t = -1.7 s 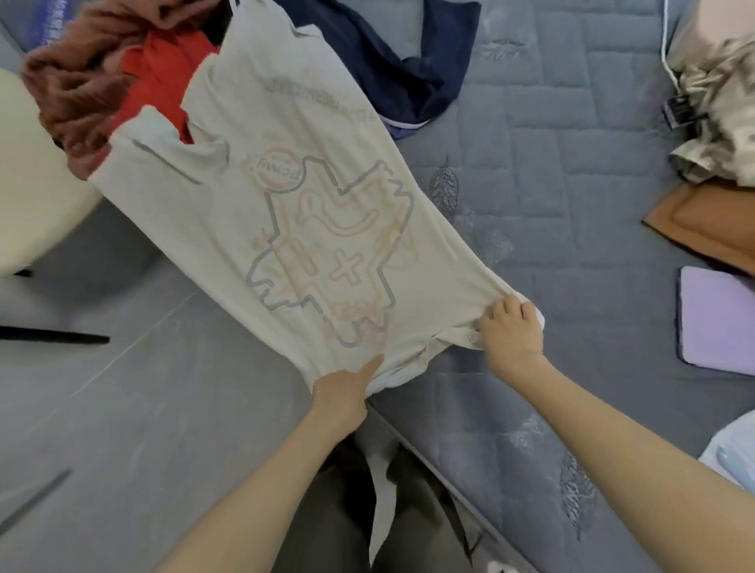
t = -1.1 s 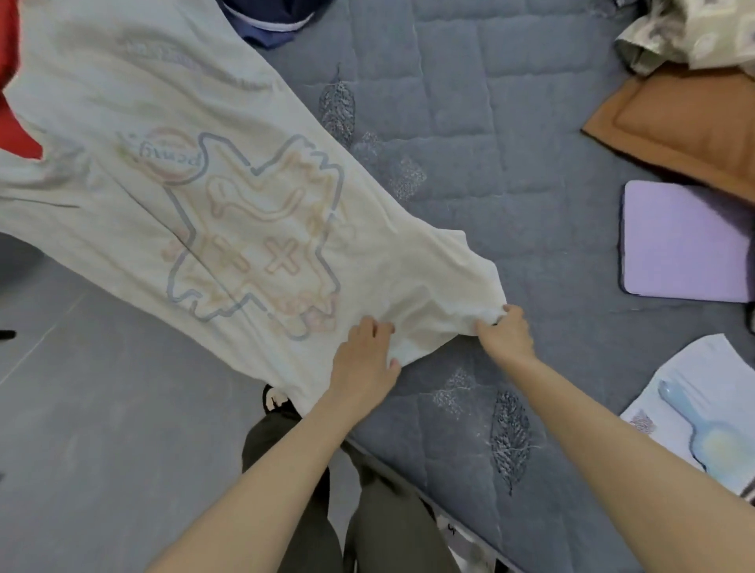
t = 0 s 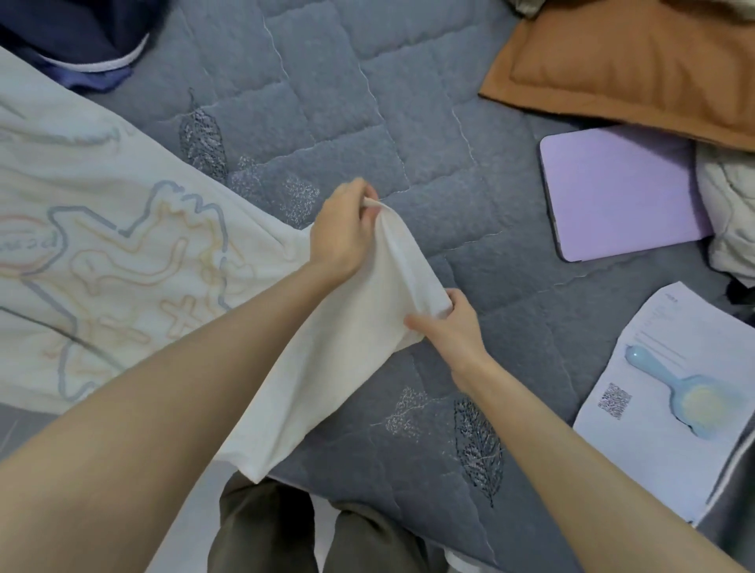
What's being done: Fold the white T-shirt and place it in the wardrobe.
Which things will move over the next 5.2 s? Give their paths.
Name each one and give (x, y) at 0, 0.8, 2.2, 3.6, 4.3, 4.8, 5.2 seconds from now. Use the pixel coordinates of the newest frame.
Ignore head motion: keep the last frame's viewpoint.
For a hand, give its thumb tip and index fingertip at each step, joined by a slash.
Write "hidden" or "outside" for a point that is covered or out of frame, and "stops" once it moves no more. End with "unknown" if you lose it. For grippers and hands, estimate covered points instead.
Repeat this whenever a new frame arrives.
white T-shirt: (165, 284) outside outside (96, 301) (48, 337) (36, 349) outside
left hand: (367, 205)/(371, 203) (14, 322)/(34, 290) outside (61, 419)/(47, 402) outside outside/(0, 528) outside
right hand: (406, 317)/(424, 298) (99, 365)/(110, 367) outside (181, 473)/(183, 426) (219, 448)/(203, 423) (202, 466)/(207, 457) (135, 320)/(135, 294)

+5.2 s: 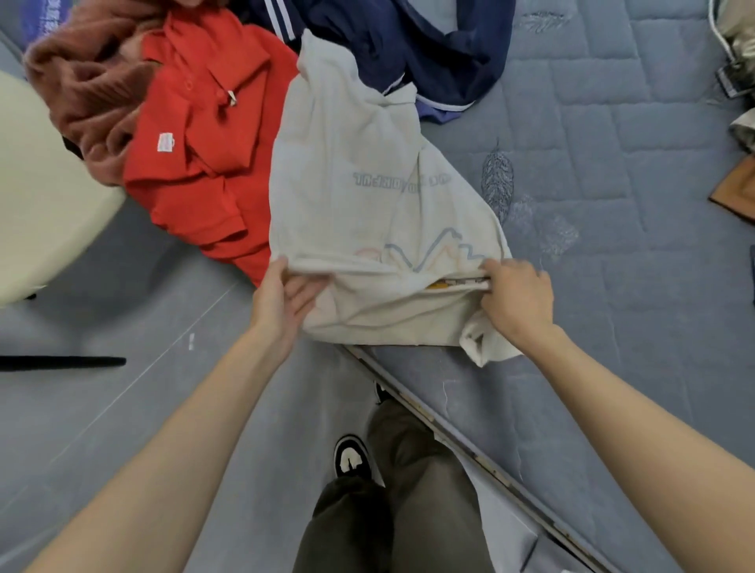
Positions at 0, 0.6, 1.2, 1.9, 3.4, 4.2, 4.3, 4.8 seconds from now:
white T-shirt: (383, 219) (379, 212) (387, 227) (418, 329) (489, 287) (602, 342) (593, 339) (524, 289)
left hand: (292, 258)/(308, 256) (327, 276)/(287, 261) (317, 291)/(294, 296) (304, 386)/(295, 383) (399, 382)/(398, 387) (574, 449)/(572, 454) (555, 443)/(552, 448) (397, 337)/(404, 329)
right hand: (497, 289)/(488, 270) (502, 291)/(491, 247) (505, 308)/(508, 322) (600, 378)/(591, 372) (661, 277)/(643, 277) outside (752, 331)/(742, 327) (605, 164)/(595, 158)

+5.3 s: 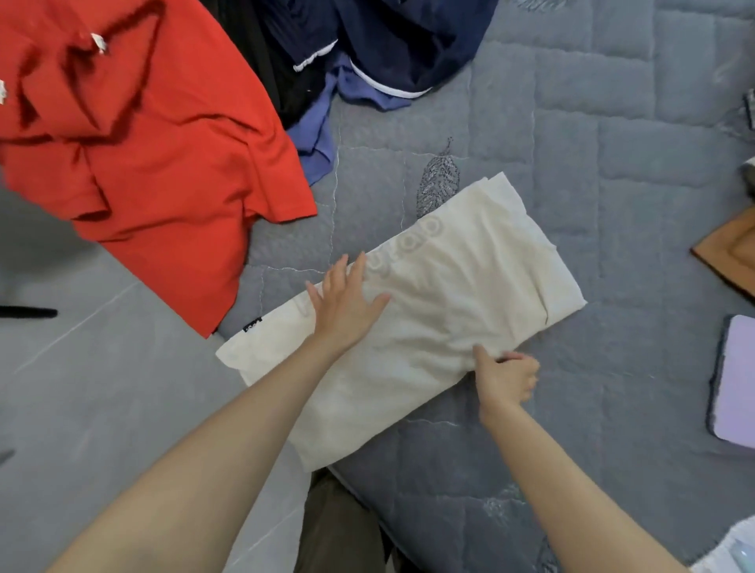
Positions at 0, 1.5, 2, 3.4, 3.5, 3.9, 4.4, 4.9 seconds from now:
white T-shirt: (407, 317) (423, 381) (670, 135) (475, 325) (477, 327) (474, 328) (371, 391) outside
left hand: (386, 292)/(360, 254) (416, 332)/(448, 291) (491, 93)/(528, 62) (457, 291)/(463, 264) (450, 286)/(449, 256) (442, 286)/(427, 273) (274, 380)/(267, 364) outside
right hand: (477, 348)/(504, 355) (513, 422)/(520, 370) outside (514, 340)/(549, 322) (522, 340)/(566, 328) (521, 331)/(567, 318) (428, 392)/(471, 337) outside

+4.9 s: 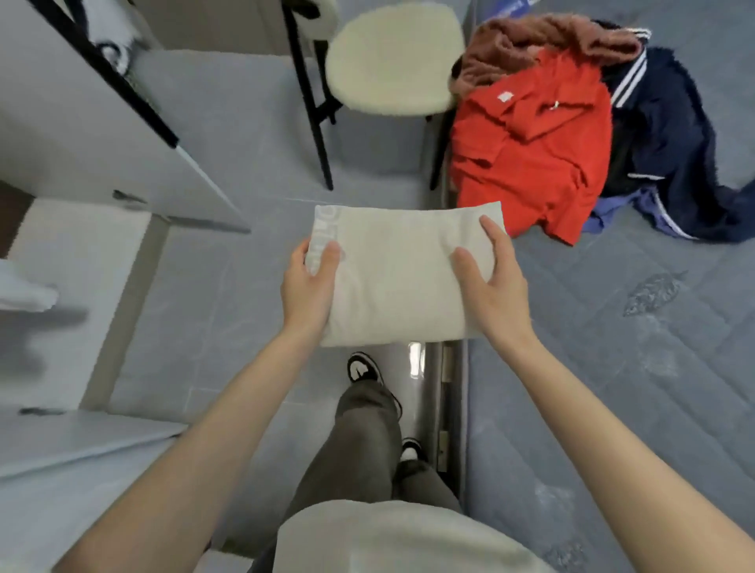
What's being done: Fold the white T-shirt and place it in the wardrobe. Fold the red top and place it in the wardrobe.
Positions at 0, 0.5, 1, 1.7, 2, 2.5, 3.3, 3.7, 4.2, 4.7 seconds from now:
white T-shirt: (401, 274) outside hidden hidden hidden hidden hidden hidden hidden hidden
left hand: (333, 243)/(325, 241) outside unknown
right hand: (460, 251)/(483, 219) outside unknown

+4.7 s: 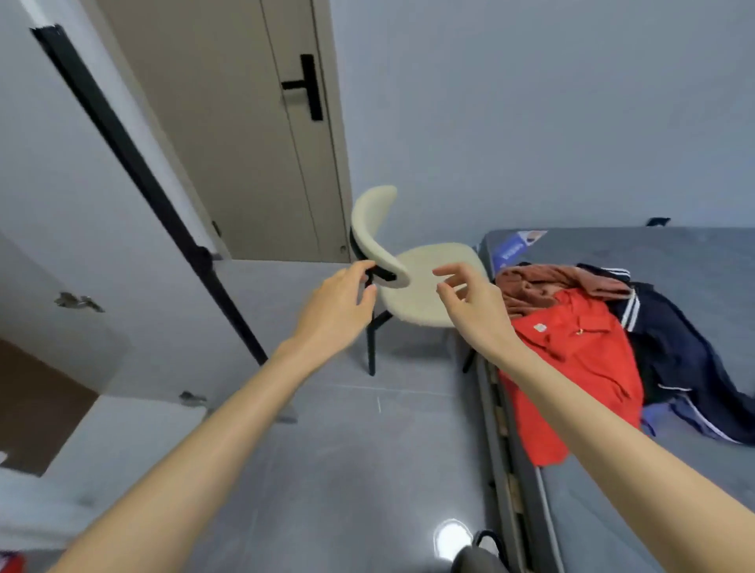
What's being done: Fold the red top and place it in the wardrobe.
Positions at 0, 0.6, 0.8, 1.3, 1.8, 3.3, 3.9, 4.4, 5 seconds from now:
red polo shirt: (578, 360) (578, 360) (578, 360) (578, 360) (577, 352) (719, 115) (685, 328) (730, 518) outside
left hand: (371, 282)/(374, 258) (558, 310)/(555, 295) (564, 325)/(561, 311) (554, 359)/(560, 326) (550, 330)/(559, 315) (672, 69)/(685, 61) (670, 367)/(672, 339) outside outside
right hand: (441, 284)/(432, 274) (618, 335)/(610, 328) (624, 338)/(618, 332) (601, 322)/(617, 321) (602, 317)/(610, 323) outside outside outside outside

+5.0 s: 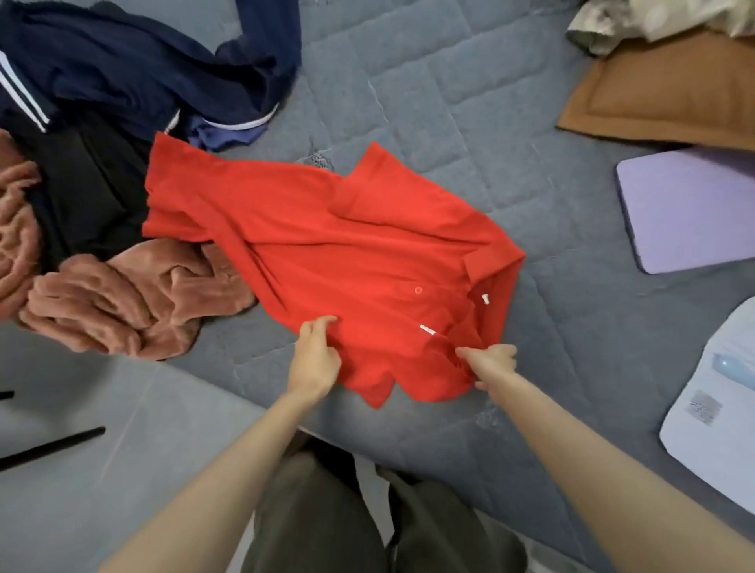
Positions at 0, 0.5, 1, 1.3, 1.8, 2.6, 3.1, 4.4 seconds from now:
red polo shirt: (354, 266) (339, 266) (325, 286) (329, 313) (327, 334) (316, 341) (305, 321) (341, 262)
left hand: (324, 354)/(335, 319) (281, 345)/(308, 324) (350, 395)/(341, 388) (347, 406)/(349, 404) (338, 455)/(326, 425) (305, 437)/(295, 445) (291, 362)/(299, 365) (377, 161)/(384, 153)
right hand: (455, 349)/(494, 353) (417, 369)/(447, 385) (387, 401)/(396, 394) (409, 413)/(411, 407) (374, 451)/(375, 451) (361, 477)/(366, 490) (383, 416)/(395, 403) (464, 198)/(459, 184)

